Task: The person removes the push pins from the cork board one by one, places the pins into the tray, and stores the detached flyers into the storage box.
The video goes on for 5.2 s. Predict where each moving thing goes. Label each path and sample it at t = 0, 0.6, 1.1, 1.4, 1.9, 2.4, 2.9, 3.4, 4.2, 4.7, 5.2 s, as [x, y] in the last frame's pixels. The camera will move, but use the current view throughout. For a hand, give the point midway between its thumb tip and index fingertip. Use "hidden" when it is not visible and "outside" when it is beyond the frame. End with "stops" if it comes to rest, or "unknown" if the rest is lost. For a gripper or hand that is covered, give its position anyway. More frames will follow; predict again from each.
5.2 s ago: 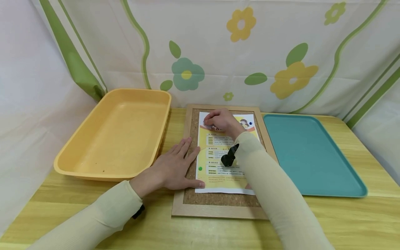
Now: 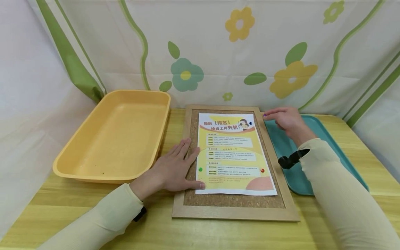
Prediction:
purple push pin: [263, 115] [272, 117] [274, 121] [272, 124] hidden hidden hidden hidden hidden hidden hidden
right hand: [265, 115] [272, 117] [275, 120] [274, 122] [273, 122] [272, 123] [273, 123] [273, 123] [274, 122] [275, 122] [272, 118]

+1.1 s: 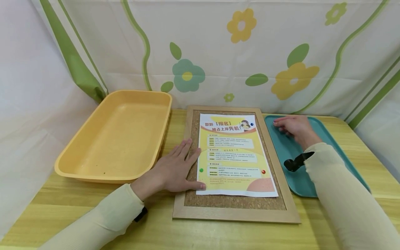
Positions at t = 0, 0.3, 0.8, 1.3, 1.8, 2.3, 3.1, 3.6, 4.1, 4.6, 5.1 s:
right hand: [276, 121] [275, 123] [275, 123] [274, 124] [274, 124] [275, 124] [275, 123] [276, 123] [274, 119] [264, 114] [255, 117]

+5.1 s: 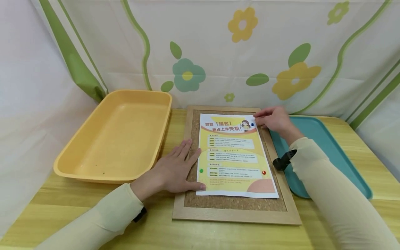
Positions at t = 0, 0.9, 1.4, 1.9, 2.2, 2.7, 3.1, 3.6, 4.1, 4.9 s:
right hand: [255, 117] [254, 123] [254, 123] [254, 124] [254, 124] [254, 125] [253, 125] [253, 126] [253, 125] [255, 123]

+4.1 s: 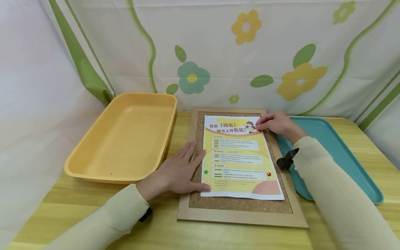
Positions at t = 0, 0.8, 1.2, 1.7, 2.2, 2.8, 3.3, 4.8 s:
dark blue push pin: [256, 126] [260, 125] [265, 124] [270, 123] [279, 122] [285, 126] [285, 129] [284, 130]
right hand: [257, 126] [260, 125] [265, 124] [271, 122] [279, 122] [287, 125] [287, 128] [287, 129]

